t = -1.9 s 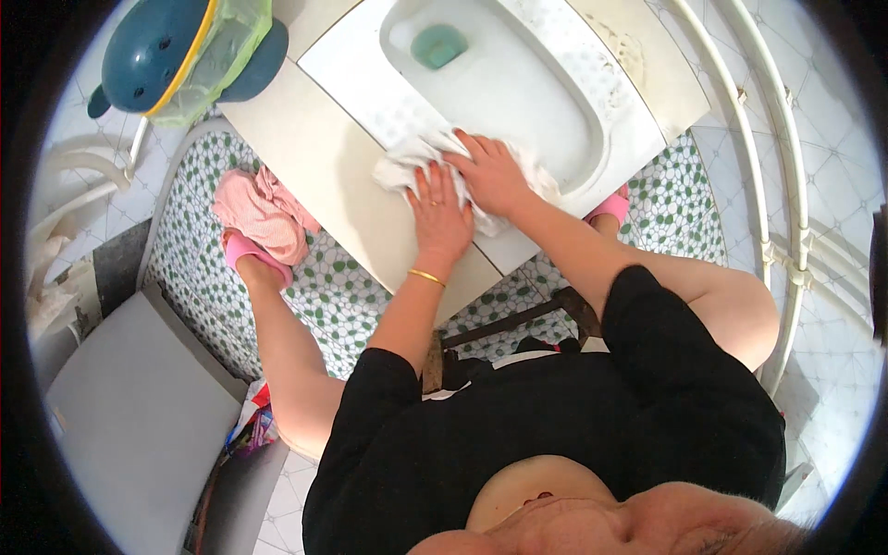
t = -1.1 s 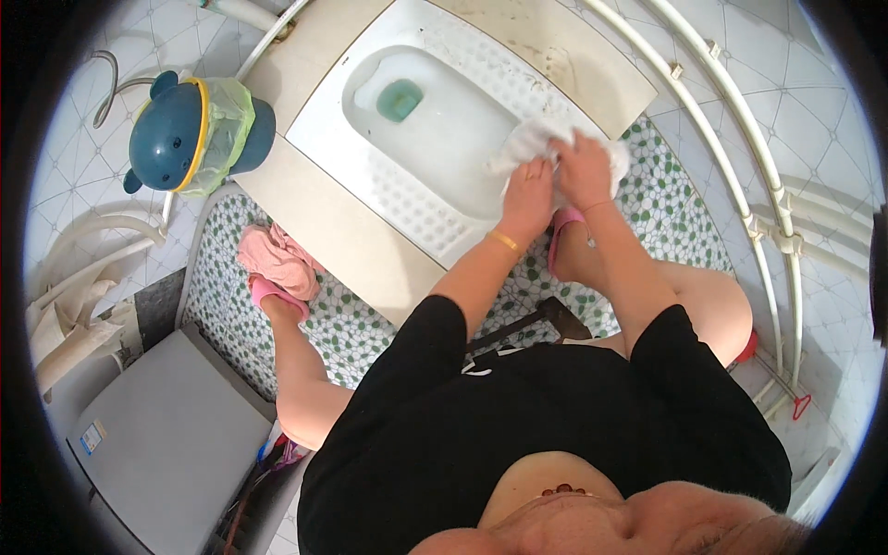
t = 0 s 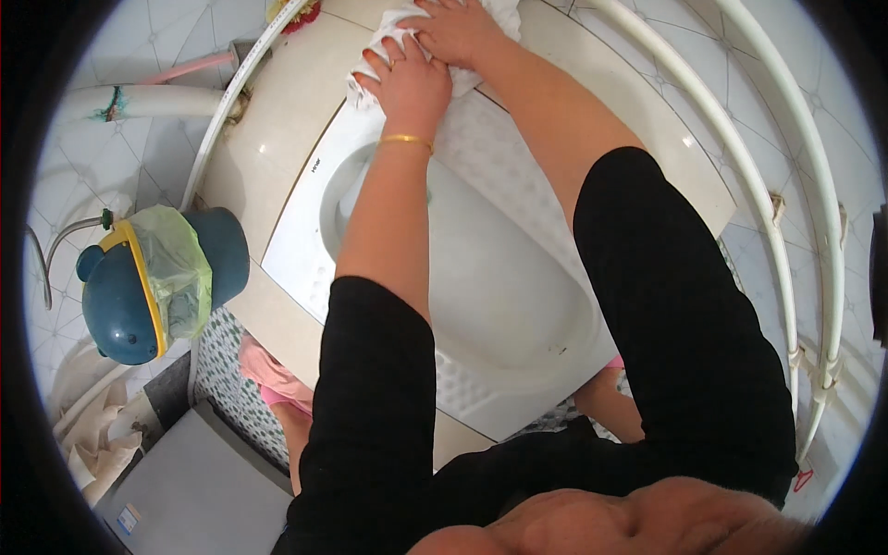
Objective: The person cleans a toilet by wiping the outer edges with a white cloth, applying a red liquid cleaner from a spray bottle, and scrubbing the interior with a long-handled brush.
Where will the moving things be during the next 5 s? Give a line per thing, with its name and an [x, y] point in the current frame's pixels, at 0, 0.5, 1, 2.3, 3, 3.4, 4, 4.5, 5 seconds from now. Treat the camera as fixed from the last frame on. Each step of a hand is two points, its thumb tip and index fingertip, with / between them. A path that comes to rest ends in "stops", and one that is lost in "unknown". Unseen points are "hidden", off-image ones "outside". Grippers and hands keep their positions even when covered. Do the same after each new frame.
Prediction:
white cloth: [433, 44] [596, 109] [573, 186] [594, 102] [647, 194] [491, 77] [502, 49] [665, 238] [669, 232]
left hand: [433, 57]/[405, 33] [608, 154]/[588, 108] [577, 245]/[553, 202] [605, 132]/[587, 89] [617, 231]/[627, 201] [493, 94]/[463, 64] [513, 54]/[490, 22] [666, 265]/[673, 231] [666, 246]/[675, 214]
right hand: [423, 37]/[406, 19] [604, 119]/[594, 90] [573, 212]/[556, 186] [599, 94]/[588, 69] [638, 208]/[621, 184] [470, 64]/[449, 48] [503, 25]/[486, 8] [680, 233]/[678, 204] [679, 212]/[673, 188]

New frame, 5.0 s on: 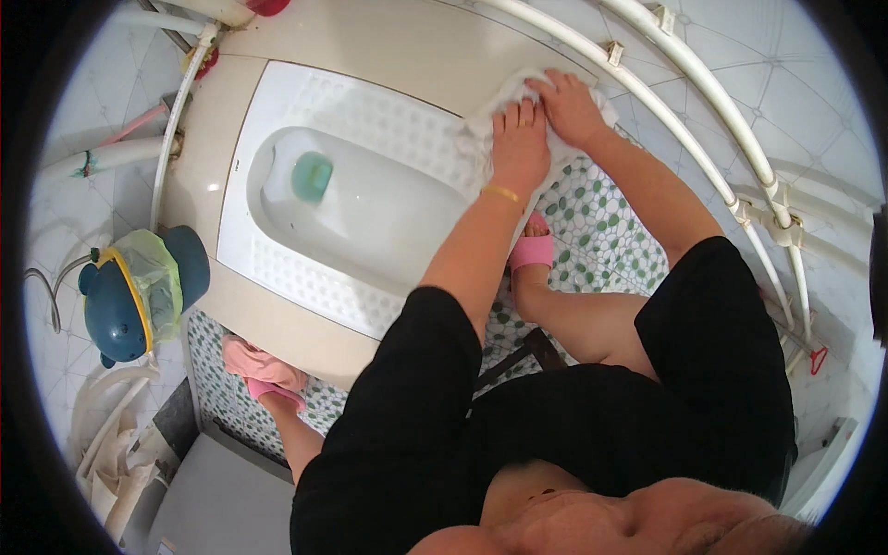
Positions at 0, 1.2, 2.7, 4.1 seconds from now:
white cloth: [538, 125] [388, 103] [395, 366] [352, 307]
left hand: [539, 138]/[536, 107] [391, 92]/[377, 68] [392, 387]/[392, 367] [377, 303]/[347, 284]
right hand: [544, 106]/[526, 87] [385, 67]/[369, 57] [402, 375]/[381, 370] [366, 287]/[339, 273]

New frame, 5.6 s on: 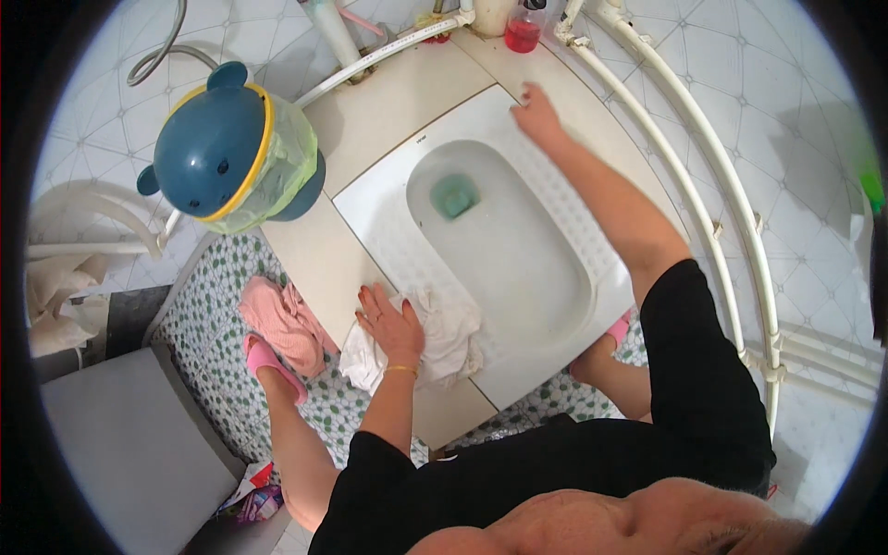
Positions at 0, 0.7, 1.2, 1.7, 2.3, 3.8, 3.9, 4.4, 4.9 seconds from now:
long-handled toilet brush: [434, 19] [434, 19] [442, 8] [416, 12] [458, 70] [318, 271] stops
left hand: [404, 304]/[375, 286] [406, 321]/[379, 299] [416, 324]/[389, 299] [415, 323]/[386, 300] [415, 297]/[382, 281] [426, 306]/[394, 282] [427, 309]/[395, 283] unknown
right hand: [512, 106]/[522, 86] [520, 25]/[542, 18] outside outside [441, 116]/[453, 109] [528, 31]/[557, 14] [526, 23]/[554, 7] [524, 24]/[543, 14] [511, 22]/[542, 18]

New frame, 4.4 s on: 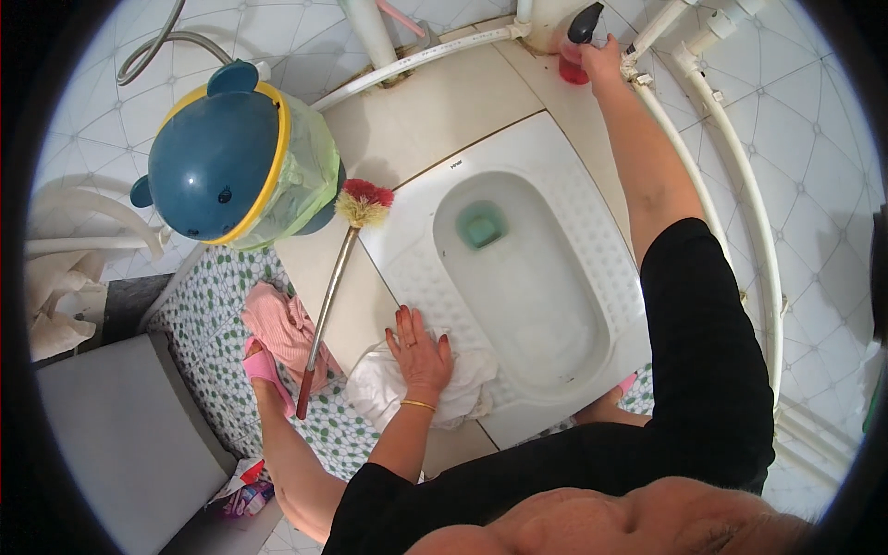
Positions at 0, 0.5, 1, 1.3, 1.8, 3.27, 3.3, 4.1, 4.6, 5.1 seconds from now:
spray bottle of red cleaner: [579, 53] [579, 58] [572, 129] [574, 371] [593, 540] [554, 479] [553, 479] [550, 476] [544, 489] [544, 493]
right hand: [584, 44]/[605, 36] [572, 39]/[604, 40] [579, 113]/[584, 103] [581, 296]/[563, 267] [616, 440]/[613, 395] [553, 387]/[557, 375] [553, 387]/[557, 374] [553, 386]/[558, 377] [552, 392]/[555, 378] [543, 397]/[546, 382]

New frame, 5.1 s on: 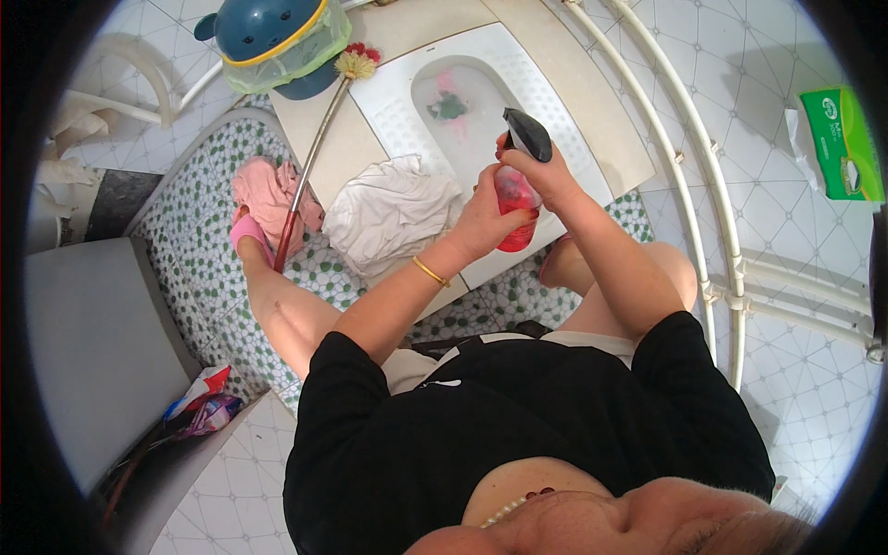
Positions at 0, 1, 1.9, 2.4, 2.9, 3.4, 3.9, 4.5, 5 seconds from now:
spray bottle of red cleaner: [516, 197] [526, 246] [537, 227] [537, 224] [543, 267] [550, 283] [555, 264] [551, 298] [550, 303]
left hand: [530, 216]/[499, 166] [542, 258]/[511, 220] [540, 241]/[526, 190] [544, 243]/[531, 188] [547, 281]/[543, 235] [553, 300]/[554, 255] [555, 281]/[555, 231] [556, 310]/[552, 271] [558, 314]/[553, 280]
right hand: [503, 152]/[504, 150] [505, 210]/[505, 209] [529, 185]/[534, 183] [529, 181]/[535, 179] [545, 226]/[546, 225] [554, 243]/[555, 239] [558, 226]/[560, 227] [543, 260]/[545, 256] [536, 266]/[538, 266]

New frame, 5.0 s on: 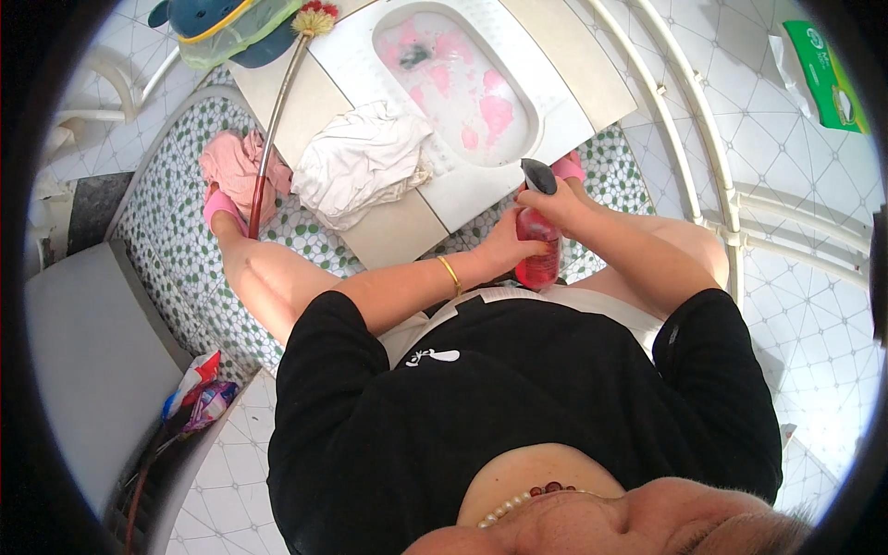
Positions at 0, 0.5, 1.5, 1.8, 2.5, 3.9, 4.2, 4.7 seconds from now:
spray bottle of red cleaner: [537, 239] [499, 182] [461, 90] [463, 92] [460, 105] [460, 108] [458, 101] [451, 95]
left hand: [547, 250]/[539, 216] [514, 192]/[505, 160] [470, 79]/[474, 62] [485, 90]/[487, 77] [483, 116]/[472, 87] [498, 116]/[484, 94] [497, 102]/[479, 82] [485, 88]/[462, 72]
right hand: [518, 199]/[521, 199] [478, 154]/[502, 140] [511, 80]/[485, 66] [530, 81]/[489, 80] [564, 65]/[543, 60] [592, 65]/[570, 55] [595, 67]/[574, 57] [605, 67]/[583, 55]

